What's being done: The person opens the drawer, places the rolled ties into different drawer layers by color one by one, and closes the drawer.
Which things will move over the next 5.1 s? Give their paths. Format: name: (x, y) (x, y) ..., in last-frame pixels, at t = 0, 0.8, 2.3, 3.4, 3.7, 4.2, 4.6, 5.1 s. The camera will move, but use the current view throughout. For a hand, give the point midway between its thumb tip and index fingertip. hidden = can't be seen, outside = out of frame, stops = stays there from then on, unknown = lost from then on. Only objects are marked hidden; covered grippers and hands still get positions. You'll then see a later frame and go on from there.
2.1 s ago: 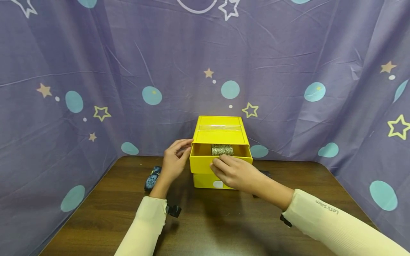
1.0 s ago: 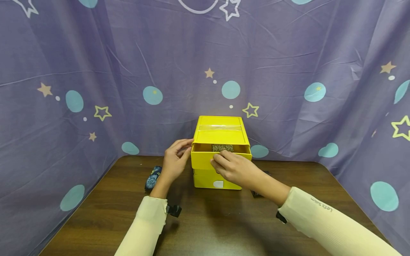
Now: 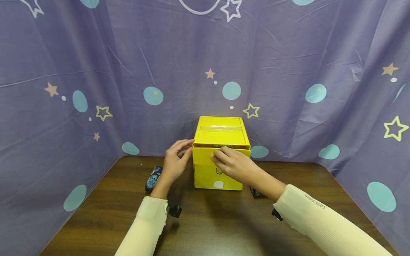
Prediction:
right hand: (210, 157) (210, 154) (210, 155) (210, 175) stops

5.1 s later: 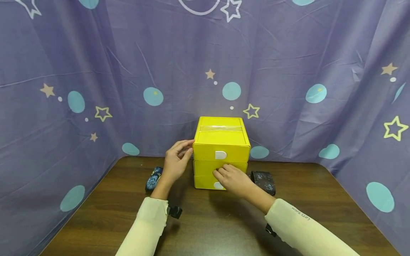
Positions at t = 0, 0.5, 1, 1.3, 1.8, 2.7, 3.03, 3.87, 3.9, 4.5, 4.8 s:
yellow drawer with ring pull: (220, 169) (220, 169) (220, 171) (220, 172) (221, 173) (221, 175) (221, 175) (221, 178) stops
right hand: (212, 174) (212, 174) (212, 175) (211, 176) (211, 179) (212, 182) (211, 184) (211, 189) (211, 189) (212, 192) (212, 194)

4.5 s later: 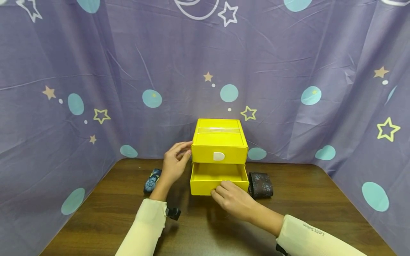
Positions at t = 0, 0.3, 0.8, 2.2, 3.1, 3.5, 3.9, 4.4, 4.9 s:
yellow drawer with ring pull: (219, 180) (219, 181) (219, 182) (219, 185) (220, 188) (219, 189) stops
right hand: (210, 193) (210, 195) (210, 196) (210, 202) (210, 207) (209, 209) (208, 213) (206, 216) (206, 219)

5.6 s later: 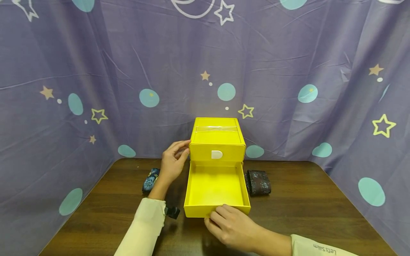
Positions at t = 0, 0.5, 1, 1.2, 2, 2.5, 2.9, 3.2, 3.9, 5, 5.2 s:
rolled dark brown floral tie: (259, 182) (259, 182) (259, 182) (259, 182) (259, 182) (259, 182) (259, 182) (256, 183) (255, 179) (259, 173) (264, 168)
right hand: (204, 222) (197, 222) (203, 207) (208, 201) (242, 173) (251, 175) (250, 181) (250, 185) (250, 179) (255, 172) (259, 169)

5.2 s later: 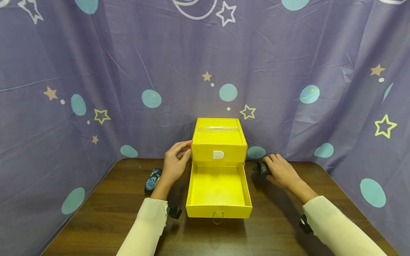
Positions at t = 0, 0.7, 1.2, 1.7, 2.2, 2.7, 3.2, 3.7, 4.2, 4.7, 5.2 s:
rolled dark brown floral tie: (266, 168) (272, 152) (273, 145) (268, 144) (257, 147) (240, 160) (227, 173) (221, 178) stops
right hand: (260, 169) (268, 153) (270, 145) (266, 144) (254, 148) (238, 161) (224, 175) (216, 180) (214, 179) (215, 180) (213, 185)

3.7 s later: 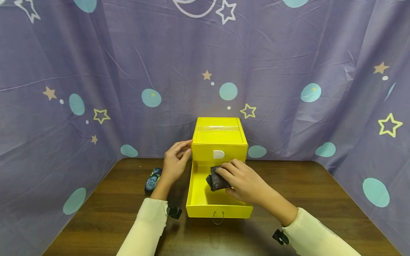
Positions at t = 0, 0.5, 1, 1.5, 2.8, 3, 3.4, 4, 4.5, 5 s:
right hand: (216, 180) (214, 179) (214, 180) (213, 185) (213, 190) (212, 190) (207, 194) (201, 210) (201, 224) (207, 218)

